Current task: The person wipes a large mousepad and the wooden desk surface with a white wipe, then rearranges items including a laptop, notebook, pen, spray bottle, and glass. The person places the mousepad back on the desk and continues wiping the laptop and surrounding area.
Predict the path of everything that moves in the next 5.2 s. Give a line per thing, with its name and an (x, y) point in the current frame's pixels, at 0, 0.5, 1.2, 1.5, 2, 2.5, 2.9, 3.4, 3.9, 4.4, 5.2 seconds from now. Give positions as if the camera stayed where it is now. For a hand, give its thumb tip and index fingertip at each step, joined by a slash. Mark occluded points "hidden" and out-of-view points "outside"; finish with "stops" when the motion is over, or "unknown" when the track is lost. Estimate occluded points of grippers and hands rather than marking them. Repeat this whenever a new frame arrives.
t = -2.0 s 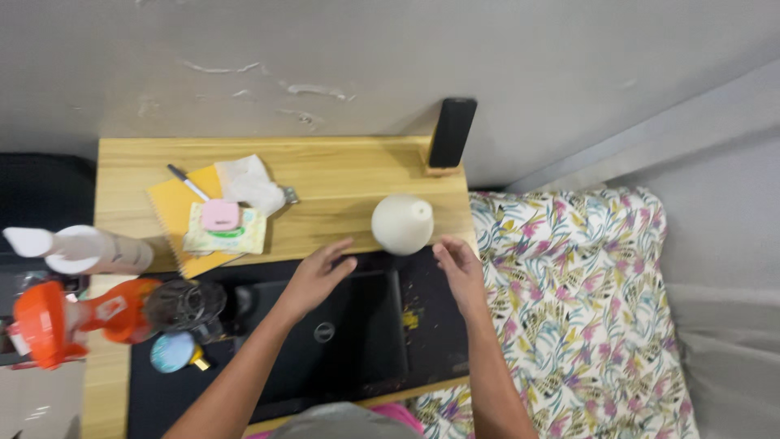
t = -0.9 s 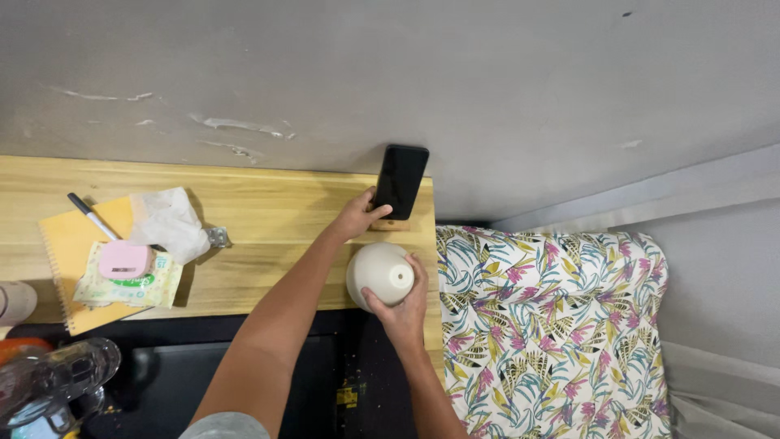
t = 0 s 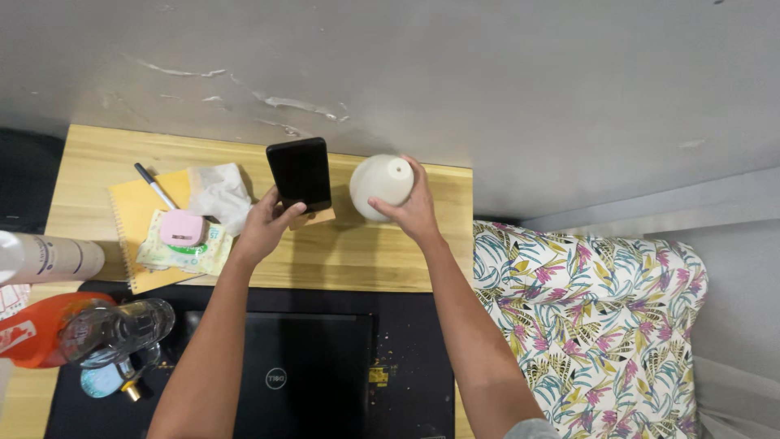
white teardrop diffuser: (381, 187) (368, 168) (376, 178) (376, 178) (376, 178) (376, 178) (376, 178) (394, 182) (396, 179) (411, 163) (411, 163)
black phone with wooden stand: (301, 178) (315, 211) (473, 189) (474, 179) (476, 180) (467, 168) stops
white pump lotion bottle: (46, 259) (46, 259) (46, 259) (46, 259) (46, 259) (46, 259) (46, 259) (46, 259) (46, 259) (46, 259) (42, 222)
round blue tin: (104, 377) (104, 377) (104, 377) (104, 377) (104, 377) (104, 377) (104, 377) (104, 377) (104, 377) (104, 377) (64, 360)
left hand: (302, 205)/(295, 185) (316, 237)/(314, 217) (459, 207)/(443, 183) (461, 197)/(445, 176) (464, 202)/(450, 184) (435, 228)/(421, 191) (362, 172)/(349, 149) (377, 176)/(367, 152) (370, 180)/(352, 156) (208, 352)/(223, 366) (95, 365)/(44, 343)
right hand: (370, 201)/(407, 157) (355, 181)/(393, 138) (474, 220)/(483, 199) (473, 218)/(485, 188) (476, 222)/(487, 195) (486, 222)/(503, 202) (384, 218)/(418, 183) (395, 219)/(429, 188) (390, 221)/(427, 192) (263, 317)/(259, 320) outside

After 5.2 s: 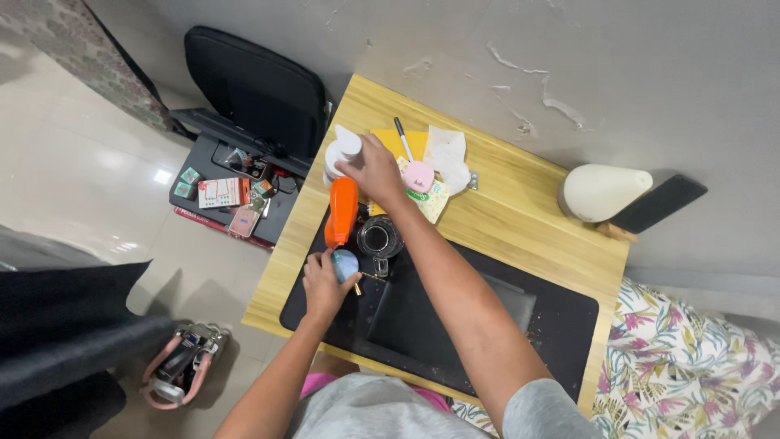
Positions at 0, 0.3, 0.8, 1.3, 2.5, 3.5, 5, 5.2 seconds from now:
white pump lotion bottle: (342, 156) (405, 157) (545, 181) (578, 159) (586, 155) stops
round blue tin: (344, 265) (339, 270) (365, 311) (513, 243) (558, 195) (548, 195) stops
small yellow bottle: (356, 288) (356, 288) (356, 288) (356, 288) (356, 288) (400, 313) (561, 194) (561, 194)
left hand: (359, 277)/(330, 247) (349, 272)/(328, 256) (369, 304)/(363, 292) (521, 241)/(508, 222) (557, 226)/(560, 215) (397, 308)/(395, 307) (546, 259)/(545, 238) (525, 280)/(528, 271)
right hand: (338, 163)/(350, 136) (434, 163)/(456, 135) (567, 177)/(587, 156) (599, 160)/(640, 136) (555, 212)/(558, 199) (413, 305)/(405, 302) (559, 219)/(573, 211) (469, 214)/(477, 193)

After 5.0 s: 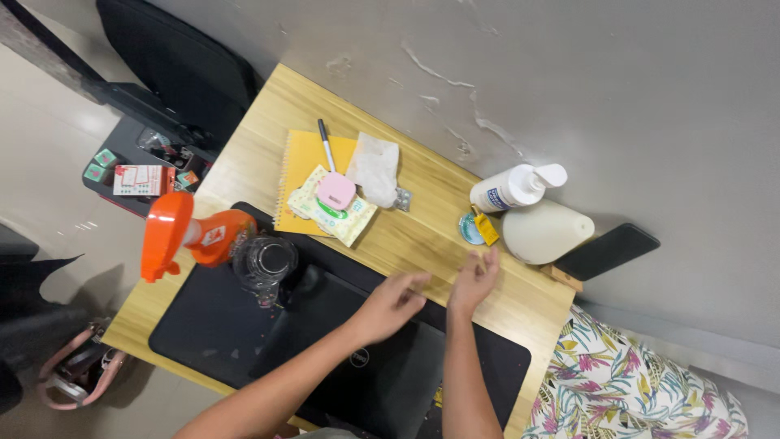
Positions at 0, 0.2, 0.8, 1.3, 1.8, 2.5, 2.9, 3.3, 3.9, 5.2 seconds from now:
yellow sushi notebook with clipped pen: (316, 179) (316, 179) (316, 179) (314, 183) (271, 103) (367, 259) (392, 345) (449, 382) (460, 385) (473, 383)
pale yellow wet wipes pack: (331, 207) (331, 207) (319, 197) (323, 210) (348, 213) stops
small pink case: (335, 190) (335, 190) (321, 202) (328, 212) (349, 219) (357, 215) stops
left hand: (423, 299)/(426, 275) (356, 330)/(368, 319) (184, 216)/(187, 215) (292, 175)/(297, 174) (238, 98)/(245, 78) (246, 266)/(269, 239) (365, 336)/(369, 321) (432, 364)/(436, 343) (328, 348)/(328, 319) (253, 305)/(232, 282)
right hand: (467, 252)/(486, 245) (354, 238)/(365, 215) (299, 216)/(310, 188) (299, 222)/(312, 180) (318, 219)/(337, 191) (368, 264)/(392, 264) (414, 351)/(423, 346) (470, 395)/(469, 380) (473, 395)/(497, 389) (365, 366)/(395, 340)

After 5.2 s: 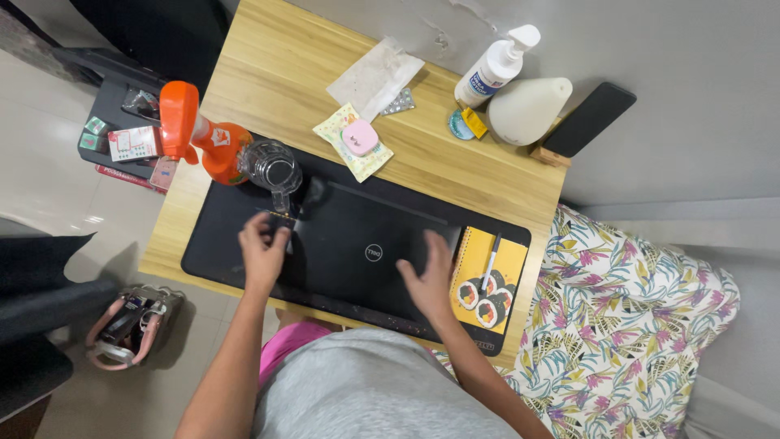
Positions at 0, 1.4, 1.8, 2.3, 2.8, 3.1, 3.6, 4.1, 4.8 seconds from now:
pale yellow wet wipes pack: (353, 144) (353, 144) (353, 144) (353, 144) (353, 144) (380, 148) (338, 186) (290, 232) (289, 229)
small pink case: (360, 137) (360, 137) (360, 137) (360, 137) (375, 134) (369, 129) (281, 218) hidden hidden
white wipe: (375, 79) (375, 79) (375, 79) (375, 79) (375, 79) (375, 79) (375, 79) (385, 82) (338, 102)
silver pill blister pack: (399, 101) (399, 101) (399, 101) (399, 101) (399, 101) (399, 101) (399, 101) (386, 108) (367, 118)
clear glass mug: (271, 167) (532, 182) (587, 185) (581, 175) stops
left hand: (285, 231)/(261, 213) (328, 212)/(304, 191) (367, 224)/(348, 203) (361, 227)/(346, 210) (390, 153)/(384, 116) (379, 137)/(367, 104) (305, 212)/(290, 180) (281, 218)/(279, 189) (342, 122)/(321, 95)
right hand: (399, 262)/(422, 235) (531, 206)/(516, 211) (587, 205)/(573, 208) (584, 195)/(569, 198) (457, 184)/(466, 171) (384, 149)/(405, 124) (346, 179)/(352, 175) (381, 89)/(425, 78) (356, 127)/(361, 118)

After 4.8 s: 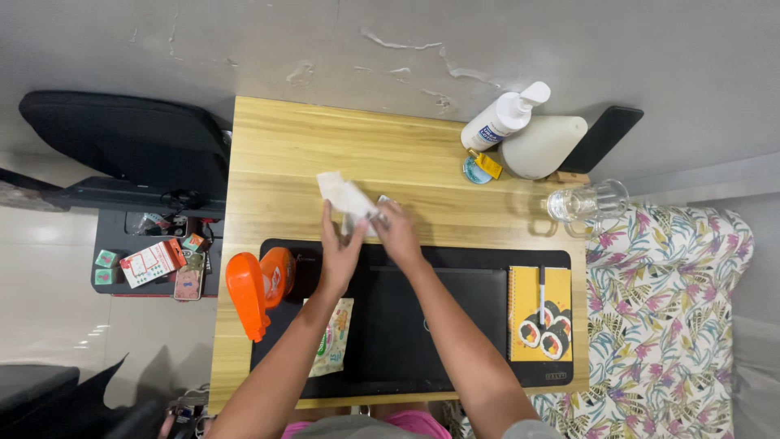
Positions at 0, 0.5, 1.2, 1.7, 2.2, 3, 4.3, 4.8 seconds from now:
white wipe: (346, 199) (354, 251) (410, 265) (425, 266) (425, 270) (443, 216) (242, 236) (262, 208)
silver pill blister pack: (380, 210) (379, 214) (493, 187) (487, 173) (492, 167) (484, 171) stops
orange spray bottle: (263, 283) (263, 283) (263, 283) (263, 283) (263, 283) (263, 283) (208, 407) (196, 353)
left hand: (362, 227)/(332, 204) (341, 236)/(352, 236) (405, 244)/(418, 243) (419, 245)/(432, 242) (418, 251)/(429, 245) (396, 291)/(385, 273) (227, 376)/(218, 369) (207, 310)/(202, 306)
right hand: (373, 222)/(375, 212) (374, 228)/(394, 199) (500, 200)/(503, 198) (495, 182)/(496, 182) (496, 180)/(503, 176) (459, 221)/(457, 212) (275, 237)/(258, 226) (281, 224)/(274, 213)

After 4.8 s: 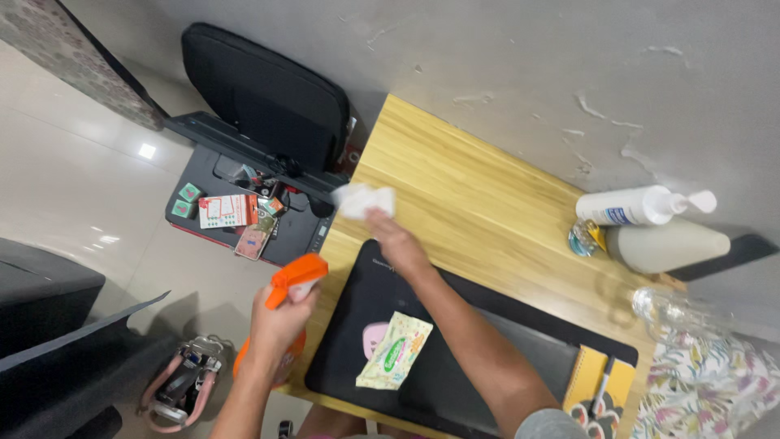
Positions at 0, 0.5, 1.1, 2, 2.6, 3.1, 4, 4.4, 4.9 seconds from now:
white wipe: (364, 201) (363, 210) (395, 286) (541, 379) (489, 382) (446, 375) (476, 369) (550, 405) (466, 383)
orange spray bottle: (280, 320) (292, 321) (307, 389) (367, 433) (360, 426) (349, 424) (301, 422) (316, 421) (339, 339)
left hand: (317, 283)/(308, 278) (322, 287)/(318, 282) (342, 354)/(334, 355) (404, 409)/(395, 400) (400, 402)/(387, 406) (391, 405)/(383, 400) (344, 400)/(331, 401) (361, 402)/(354, 393) (361, 315)/(355, 299)
right hand: (385, 223)/(376, 211) (385, 243)/(368, 221) (421, 300)/(410, 291) (538, 418)/(546, 390) (488, 429)/(485, 399) (434, 416)/(432, 393) (457, 392)/(462, 377) (531, 429)/(538, 411) (463, 403)/(466, 392)

